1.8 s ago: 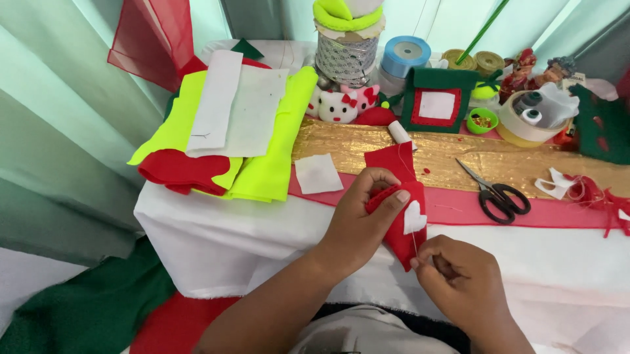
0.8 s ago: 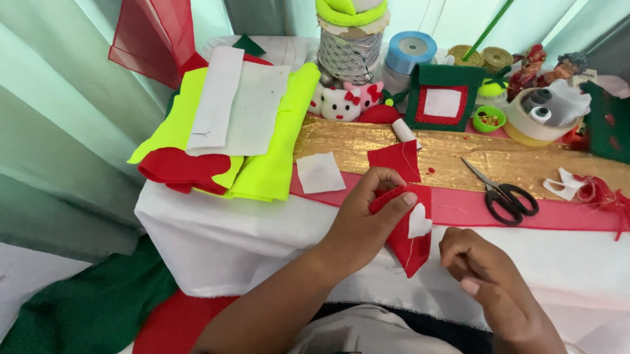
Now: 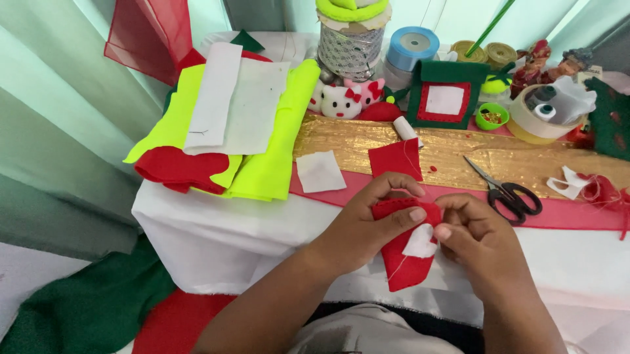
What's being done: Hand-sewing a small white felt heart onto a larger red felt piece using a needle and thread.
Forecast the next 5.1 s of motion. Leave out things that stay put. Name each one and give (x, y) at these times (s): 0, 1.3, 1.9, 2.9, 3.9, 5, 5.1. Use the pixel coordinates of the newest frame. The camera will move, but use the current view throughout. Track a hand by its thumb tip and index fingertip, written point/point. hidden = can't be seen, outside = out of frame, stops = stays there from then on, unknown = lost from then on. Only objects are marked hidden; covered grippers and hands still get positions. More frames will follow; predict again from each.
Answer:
red felt piece with white heart: (408, 242) (420, 236) (419, 235) (418, 236) (420, 237) (422, 241) (422, 242)
sewing needle with white thread: (440, 221) (450, 229) (442, 233) (437, 230) (429, 222) (429, 207) (428, 207)
left hand: (421, 212)/(421, 197) (422, 230)/(424, 184) (423, 232)/(425, 186) (429, 231)/(423, 185) (434, 239)/(430, 188) (426, 246)/(433, 191) (425, 247)/(434, 192)
right hand: (436, 226)/(436, 208) (458, 246)/(458, 223) (455, 240)/(451, 232) (446, 239)/(445, 232) (440, 228)/(433, 222) (437, 208)/(437, 225) (435, 207)/(436, 225)

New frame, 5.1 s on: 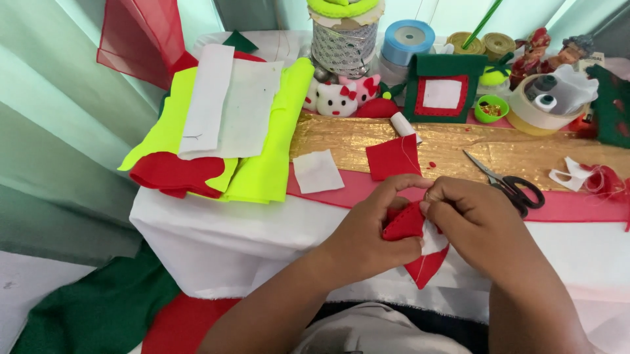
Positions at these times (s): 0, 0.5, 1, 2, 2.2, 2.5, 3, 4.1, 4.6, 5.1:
red felt piece with white heart: (418, 241) (420, 243) (422, 241) (420, 241) (420, 241) (419, 241) (411, 229) stops
sewing needle with white thread: (425, 205) (426, 204) (429, 203) (428, 204) (430, 205) (426, 216) (421, 243) (417, 306) (417, 260) (431, 252)
left hand: (421, 245)/(430, 189) (419, 244)/(431, 191) (422, 241)/(427, 194) (421, 239)/(425, 190) (424, 240)/(424, 190) (424, 237)/(422, 188) (424, 236)/(421, 184) (414, 225)/(424, 195) (415, 226)/(423, 197) (416, 225)/(420, 200)
right hand: (432, 204)/(434, 222) (434, 204)/(436, 223) (433, 210)/(432, 220) (438, 205)/(432, 187) (442, 207)/(432, 195) (442, 218)/(431, 206) (434, 246)/(421, 248) outside (468, 270)/(459, 260) (438, 258)/(440, 258)

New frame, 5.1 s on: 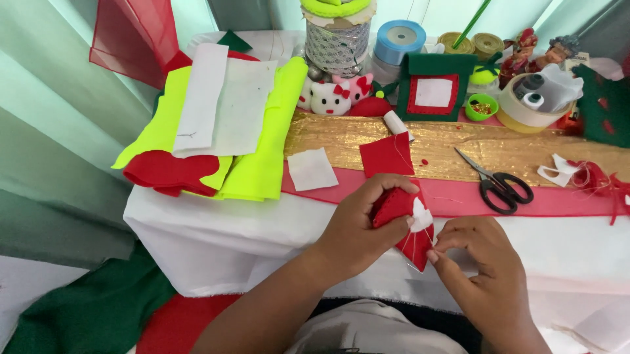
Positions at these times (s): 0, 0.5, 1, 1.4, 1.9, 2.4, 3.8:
red felt piece with white heart: (408, 222) (403, 212) (400, 208) (403, 210) (406, 212) stops
sewing needle with white thread: (425, 246) (413, 255) (403, 257) (398, 251) (382, 308) hidden (478, 236)
left hand: (411, 218)/(414, 194) (403, 207)/(398, 181) (400, 203)/(393, 179) (404, 208)/(397, 184) (404, 209)/(398, 185) (405, 208)/(402, 184) (405, 214)/(403, 192)
right hand: (432, 252)/(434, 252) (442, 271)/(448, 278) (416, 263)/(417, 266) (397, 254)/(394, 251) (374, 333)/(377, 322) unknown

